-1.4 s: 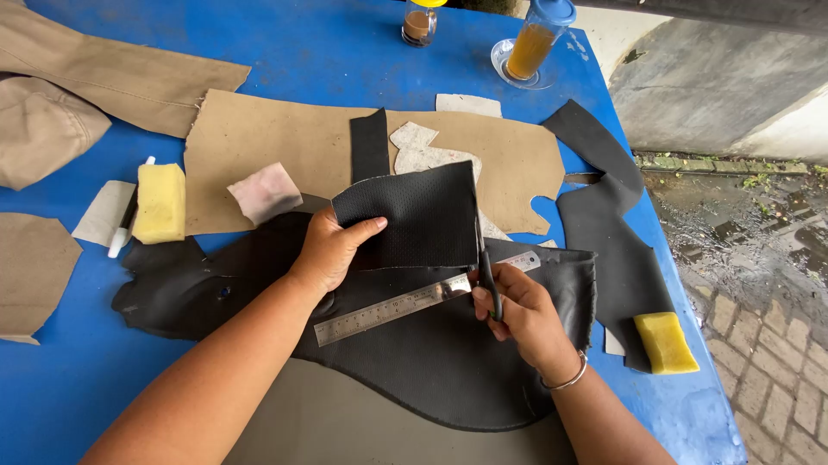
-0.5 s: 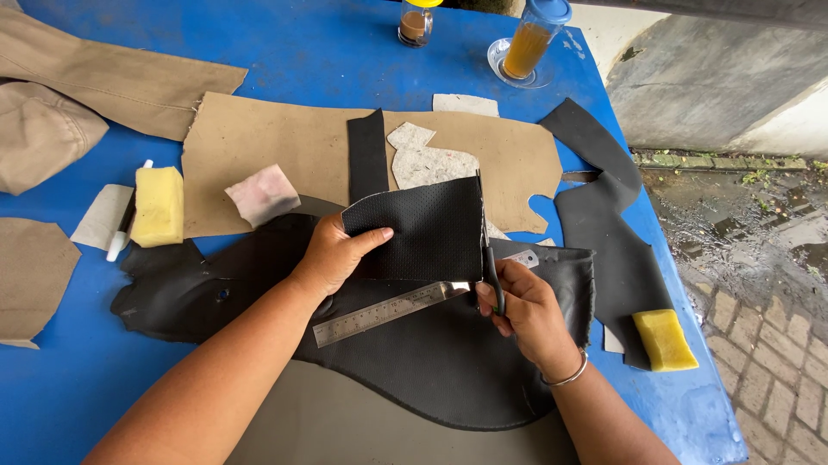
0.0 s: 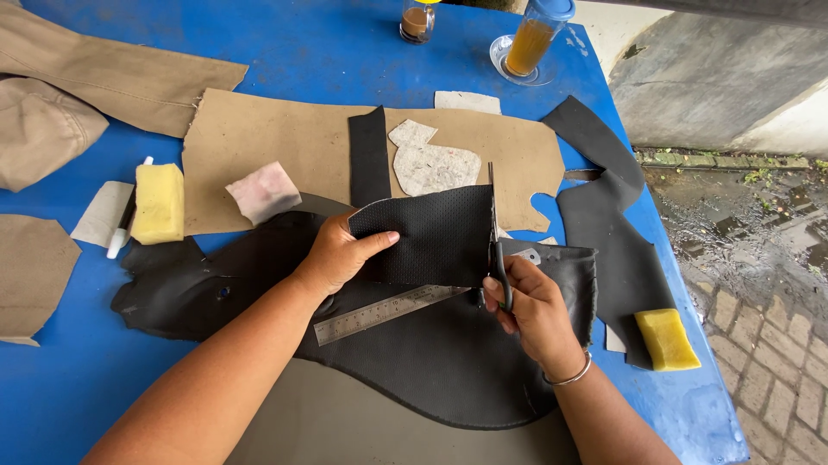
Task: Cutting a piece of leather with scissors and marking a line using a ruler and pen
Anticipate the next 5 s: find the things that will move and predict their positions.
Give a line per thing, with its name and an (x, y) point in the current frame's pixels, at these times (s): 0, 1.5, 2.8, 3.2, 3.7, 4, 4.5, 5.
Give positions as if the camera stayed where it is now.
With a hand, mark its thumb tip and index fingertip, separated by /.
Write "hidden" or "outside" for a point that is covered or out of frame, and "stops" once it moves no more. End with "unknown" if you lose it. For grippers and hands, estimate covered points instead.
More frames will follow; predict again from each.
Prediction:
small black leather rectangle: (427, 238) (380, 199) (407, 226) (413, 234) (430, 259) (430, 302) (440, 254) (394, 201)
black-handled scissors: (497, 251) (458, 267) (468, 264) (471, 264) (487, 258) (544, 239) (550, 237) (473, 257)
left hand: (397, 237)/(396, 219) (392, 215)/(377, 184) (411, 255)/(410, 219) (415, 261)/(416, 226) (421, 285)/(427, 246) (413, 329)/(433, 283) (418, 263)/(424, 242) (367, 200)/(358, 184)
right hand: (486, 280)/(483, 271) (460, 309)/(448, 294) (463, 299)/(459, 296) (463, 297)/(457, 287) (477, 290)/(473, 280) (493, 274)/(513, 235) (498, 265)/(521, 239) (469, 293)/(466, 273)

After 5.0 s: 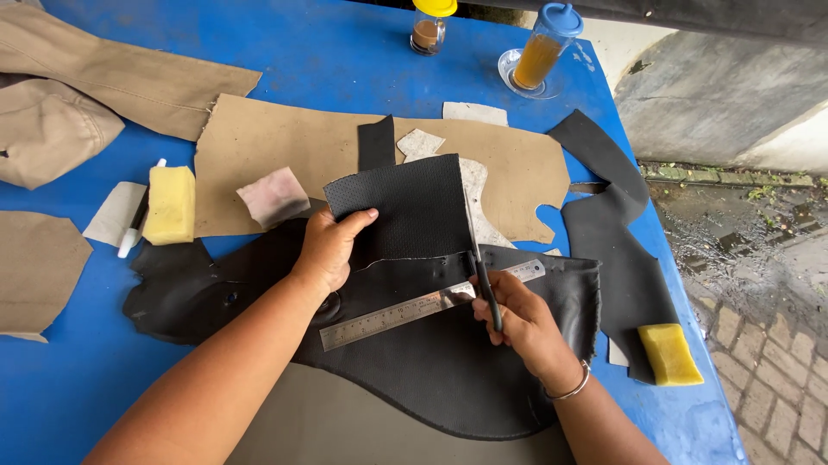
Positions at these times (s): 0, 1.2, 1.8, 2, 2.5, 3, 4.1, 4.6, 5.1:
small black leather rectangle: (404, 211) (422, 237) (424, 241) (414, 250) (423, 304) (455, 272) (407, 206) (410, 217) (404, 222)
black-handled scissors: (480, 267) (494, 265) (501, 264) (536, 248) (499, 268) (527, 252) (483, 258) (471, 287) (469, 272)
left hand: (377, 208)/(369, 193) (401, 234)/(398, 213) (401, 237)/(397, 215) (405, 247)/(405, 221) (431, 293)/(440, 271) (447, 255)/(437, 264) (405, 214)/(394, 180) (410, 226)/(393, 191) (407, 239)/(390, 202)
right hand: (475, 304)/(473, 283) (485, 298)/(482, 285) (492, 296)/(490, 284) (503, 281)/(519, 249) (471, 306)/(487, 271) (491, 285)/(507, 267) (478, 294)/(473, 281) (468, 315)/(457, 310) (468, 299)/(470, 288)

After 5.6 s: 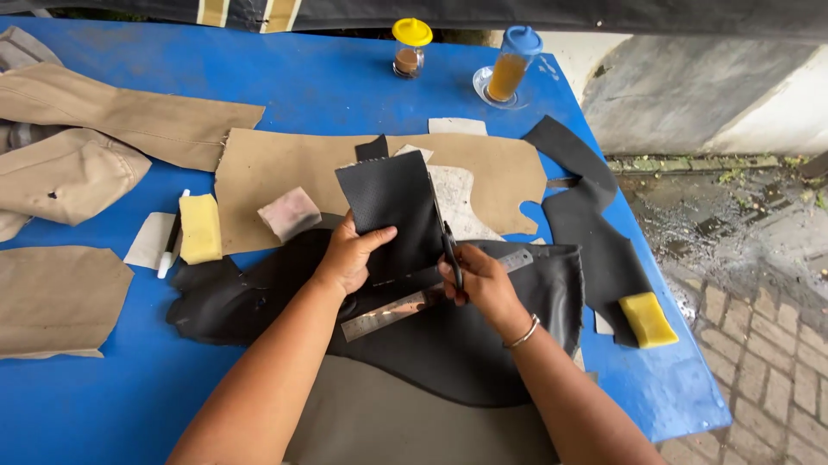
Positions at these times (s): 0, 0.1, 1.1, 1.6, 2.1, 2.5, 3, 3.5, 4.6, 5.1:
small black leather rectangle: (392, 217) (395, 218) (409, 232) (416, 242) (403, 274) (403, 277) (405, 278) (407, 280) (406, 288) (405, 290)
black-handled scissors: (446, 243) (444, 244) (460, 242) (476, 236) (473, 268) (464, 273) (468, 275) (471, 275) (465, 274) (462, 274)
left hand: (400, 231)/(380, 201) (401, 234)/(386, 205) (410, 247)/(405, 222) (410, 249)/(410, 225) (397, 251)/(398, 239) (394, 256)/(396, 246) (402, 260)/(405, 248) (401, 262)/(405, 249) (403, 271)/(407, 259) (403, 274)/(409, 264)
right hand: (438, 267)/(439, 269) (439, 270)/(437, 271) (454, 267)/(450, 266) (472, 261)/(467, 259) (492, 293)/(484, 283) (472, 300)/(468, 297) (476, 304)/(470, 300) (475, 299)/(470, 299) (470, 302)/(465, 295) (469, 303)/(462, 294)

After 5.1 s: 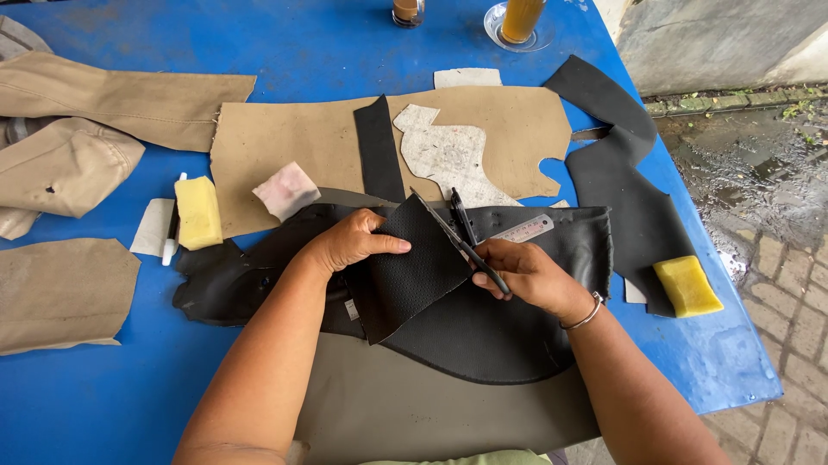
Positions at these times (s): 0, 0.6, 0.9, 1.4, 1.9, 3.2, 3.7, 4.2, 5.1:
small black leather rectangle: (409, 267) (429, 296) (464, 200) (427, 202) (377, 177) (413, 204) (417, 218) (407, 216) (409, 265)
black-handled scissors: (467, 249) (472, 231) (542, 192) (494, 218) (457, 239) (468, 227) (475, 225) (494, 217) (481, 254)
left hand: (406, 250)/(412, 238) (432, 276)/(435, 269) (324, 182)/(420, 196) (438, 222)/(423, 192) (383, 187)/(365, 162) (421, 214)/(412, 187) (424, 231)/(419, 199) (401, 209)/(401, 191) (411, 240)/(417, 225)
right hand: (475, 280)/(469, 270) (463, 272)/(466, 238) (501, 222)/(519, 205) (461, 247)/(480, 223) (456, 274)/(453, 261) (464, 258)/(463, 251) (470, 253)/(467, 247) (490, 246)/(484, 238) (493, 286)/(484, 276)

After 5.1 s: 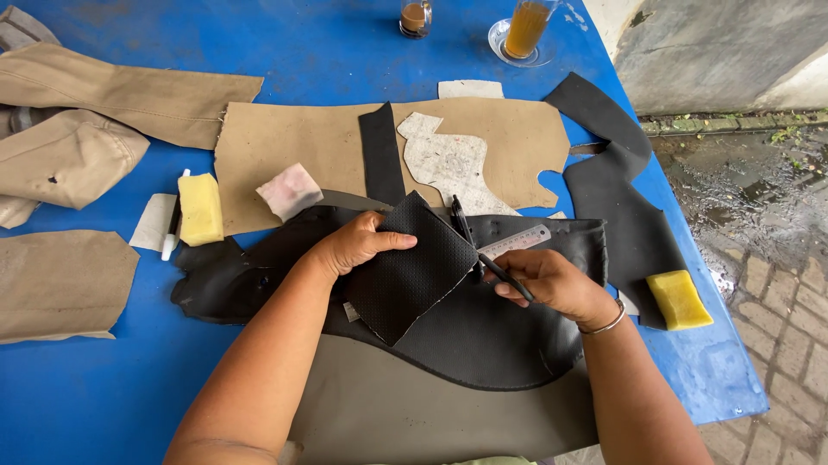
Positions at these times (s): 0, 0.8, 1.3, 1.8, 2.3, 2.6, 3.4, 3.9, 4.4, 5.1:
small black leather rectangle: (410, 267) (413, 280) (450, 227) (415, 194) (390, 183) (399, 189) (422, 213) (431, 229) (413, 250) (413, 270)
black-handled scissors: (483, 258) (483, 247) (531, 204) (490, 231) (475, 241) (477, 238) (482, 234) (487, 226) (507, 239) (488, 257)
left hand: (413, 243)/(420, 229) (421, 257)/(427, 246) (374, 177)/(428, 189) (427, 212)/(410, 176) (405, 200)/(391, 169) (406, 204)/(391, 173) (426, 227)/(416, 193) (434, 239)/(431, 201) (412, 220)/(417, 209) (417, 242)/(424, 232)
right hand: (493, 290)/(484, 281) (476, 273)/(471, 262) (491, 238)/(505, 218) (469, 264)/(477, 236) (479, 276)/(475, 253) (481, 271)/(476, 257) (480, 262)/(476, 249) (484, 256)/(481, 244) (514, 264)/(504, 252) (502, 290)/(491, 269)

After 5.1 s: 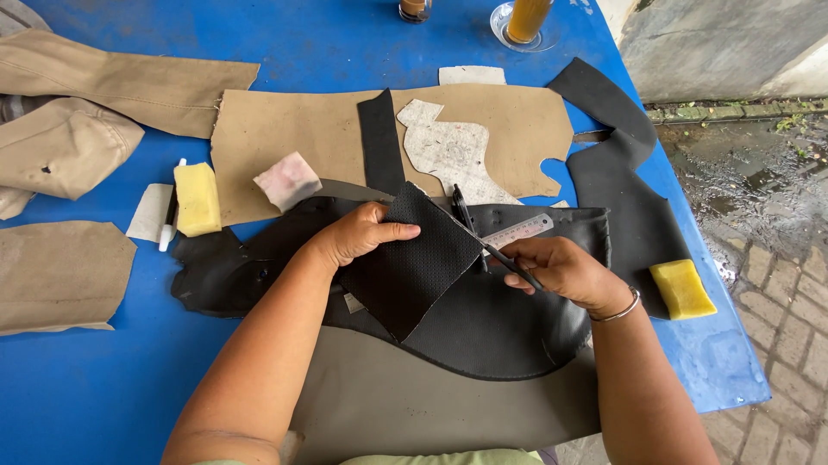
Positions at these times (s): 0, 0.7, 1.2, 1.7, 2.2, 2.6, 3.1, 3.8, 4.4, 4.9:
small black leather rectangle: (413, 261) (415, 273) (415, 275) (455, 199) (389, 171) (396, 178) (396, 179) (397, 187) (407, 203) (411, 210)
black-handled scissors: (489, 248) (475, 249) (487, 224) (551, 199) (488, 219) (472, 231) (461, 229) (455, 208) (465, 216) (473, 208)
left hand: (417, 233)/(425, 223) (416, 244)/(421, 238) (415, 246)/(418, 241) (334, 167)/(437, 180) (395, 190)/(384, 162) (403, 196)/(395, 165) (404, 204)/(398, 173) (401, 208)/(397, 176) (405, 225)/(408, 191) (406, 222)/(411, 195)
right hand: (504, 282)/(492, 260) (493, 278)/(476, 259) (483, 259)/(476, 243) (500, 215)/(522, 203) (484, 246)/(477, 235) (474, 265)/(470, 249) (454, 251)/(453, 244) (454, 237)/(450, 230) (461, 244)/(456, 238) (469, 237)/(464, 227)

